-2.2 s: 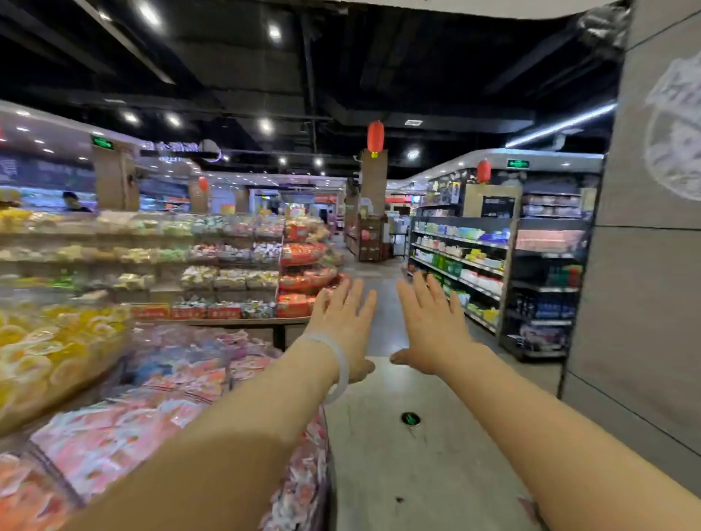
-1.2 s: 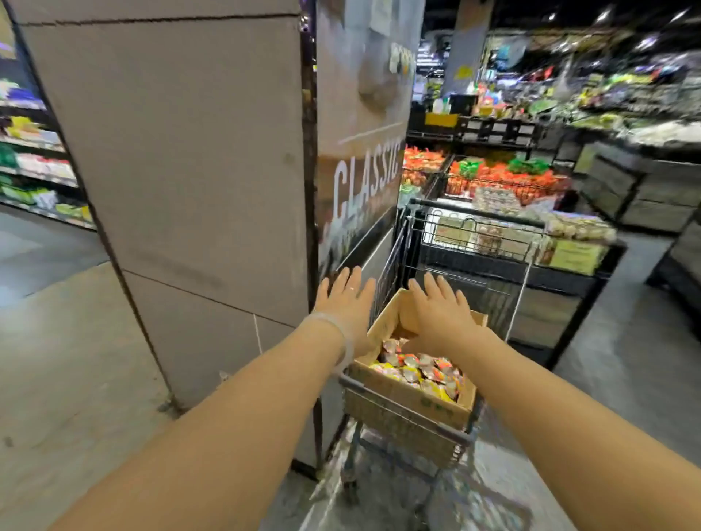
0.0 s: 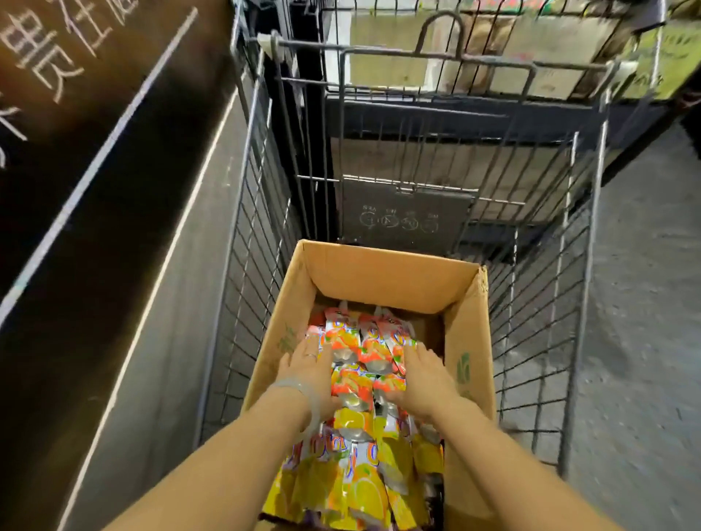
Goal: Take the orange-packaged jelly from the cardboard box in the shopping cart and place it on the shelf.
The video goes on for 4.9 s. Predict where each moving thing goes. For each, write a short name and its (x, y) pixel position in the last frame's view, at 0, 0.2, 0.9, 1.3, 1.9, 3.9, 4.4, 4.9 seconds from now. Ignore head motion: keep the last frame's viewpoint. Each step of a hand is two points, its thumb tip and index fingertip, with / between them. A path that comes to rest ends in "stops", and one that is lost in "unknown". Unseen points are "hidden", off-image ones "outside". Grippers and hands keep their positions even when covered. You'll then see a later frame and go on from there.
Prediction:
orange jelly pouch: (342, 336) (342, 336) (347, 346) (348, 364) (312, 431) hidden hidden hidden
orange jelly pouch: (376, 345) (376, 345) (388, 354) (386, 382) (394, 417) hidden hidden hidden
left hand: (346, 394)/(329, 337) (355, 364)/(338, 324) (353, 359)/(342, 357) (352, 391)/(343, 373) (319, 479)/(322, 423) unknown
right hand: (378, 387)/(404, 342) (374, 372)/(403, 336) (364, 346)/(404, 348) (386, 373)/(389, 394) (368, 465)/(377, 404) unknown

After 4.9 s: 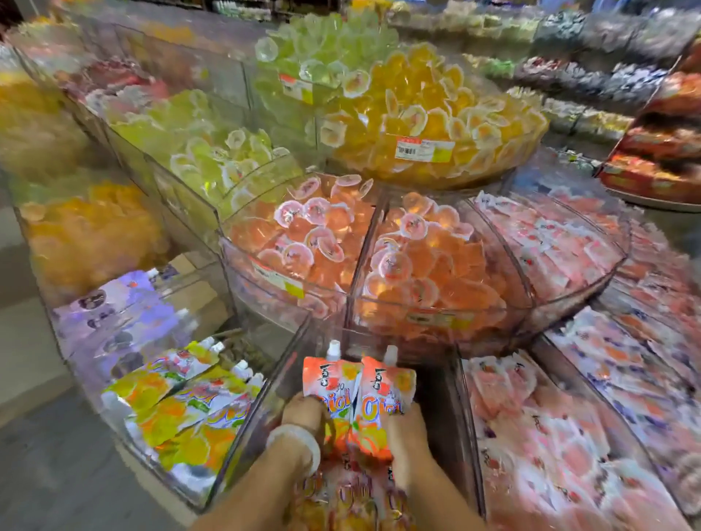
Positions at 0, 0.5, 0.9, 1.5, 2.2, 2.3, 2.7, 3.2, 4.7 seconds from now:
orange jelly pouch: (331, 400) (330, 401) (328, 399) (323, 387) stops
orange jelly pouch: (383, 405) (379, 410) (378, 409) (372, 393) stops
left hand: (326, 399)/(319, 396) (324, 405)/(325, 409) (332, 444)/(308, 409) (557, 465)/(569, 381) unknown
right hand: (384, 411)/(385, 402) (372, 415)/(379, 396) (355, 436)/(391, 418) (563, 461)/(569, 411) unknown

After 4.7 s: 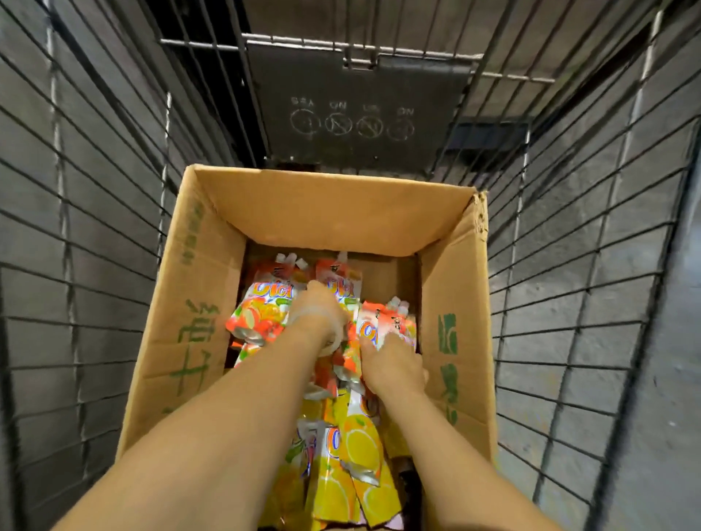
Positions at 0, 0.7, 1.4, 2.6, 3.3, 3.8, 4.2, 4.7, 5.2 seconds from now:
orange jelly pouch: (337, 314) (312, 323) (246, 377) hidden hidden hidden hidden hidden hidden
orange jelly pouch: (386, 337) (382, 354) (355, 360) hidden hidden hidden hidden hidden hidden
left hand: (344, 314)/(321, 304) (327, 343)/(299, 329) (280, 442)/(265, 346) unknown
right hand: (369, 334)/(387, 342) (362, 358)/(396, 352) (333, 395)/(351, 323) unknown

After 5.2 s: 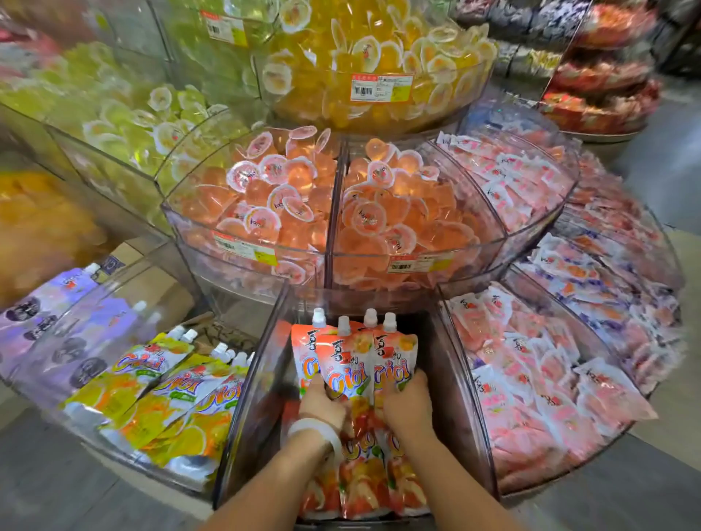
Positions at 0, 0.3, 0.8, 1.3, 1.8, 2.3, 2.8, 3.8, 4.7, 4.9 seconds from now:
orange jelly pouch: (343, 379) (344, 376) (342, 373) (341, 372) (330, 364) stops
orange jelly pouch: (393, 374) (392, 373) (394, 374) (391, 371) (386, 359) stops
left hand: (344, 398)/(340, 385) (362, 413)/(332, 388) (335, 406)/(320, 376) (338, 428)/(348, 380) (522, 427)/(507, 347) outside unknown
right hand: (385, 379)/(403, 375) (380, 410)/(413, 390) (396, 407)/(409, 379) (378, 434)/(374, 401) (562, 448)/(551, 385) outside unknown

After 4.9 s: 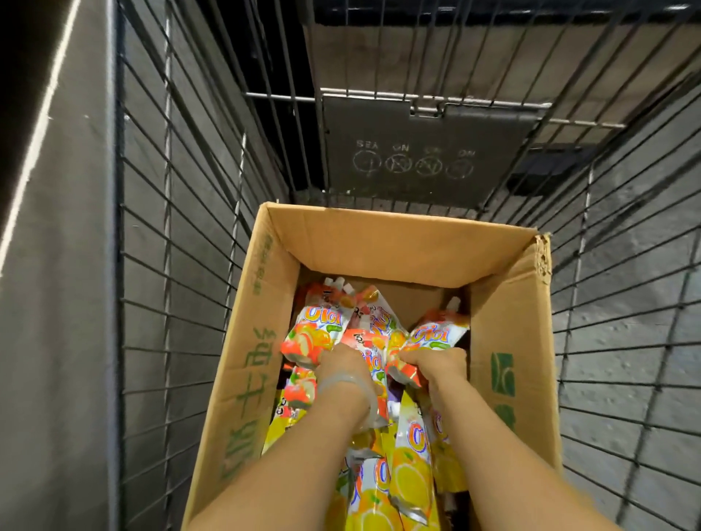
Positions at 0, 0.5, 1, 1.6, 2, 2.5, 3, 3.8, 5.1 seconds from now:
orange jelly pouch: (366, 362) (349, 374) outside hidden hidden hidden hidden hidden hidden
orange jelly pouch: (426, 346) (410, 367) (547, 486) hidden hidden hidden hidden hidden hidden
left hand: (370, 386)/(342, 360) (367, 399)/(329, 366) outside/(329, 471) unknown
right hand: (396, 356)/(424, 359) (396, 406)/(398, 378) outside/(503, 462) unknown

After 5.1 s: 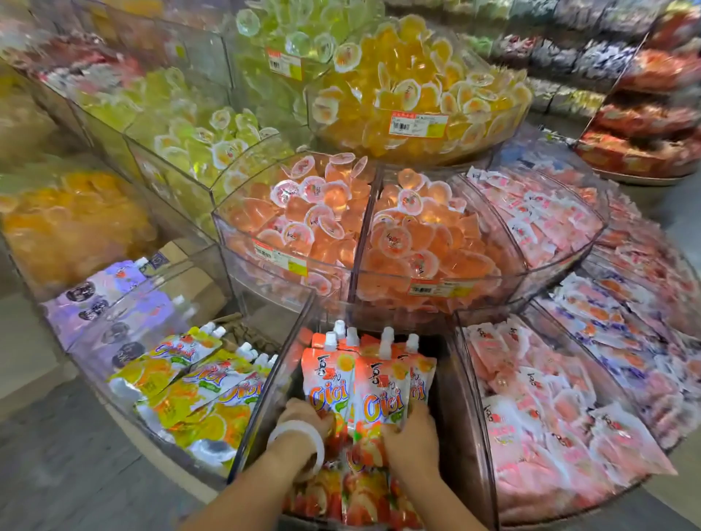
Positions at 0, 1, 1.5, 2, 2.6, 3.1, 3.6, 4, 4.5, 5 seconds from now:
orange jelly pouch: (381, 399) (381, 374) hidden hidden hidden hidden hidden hidden hidden hidden
left hand: (333, 413)/(306, 412) (485, 412)/(499, 351) outside unknown
right hand: (387, 427)/(402, 407) (515, 420)/(540, 370) outside unknown

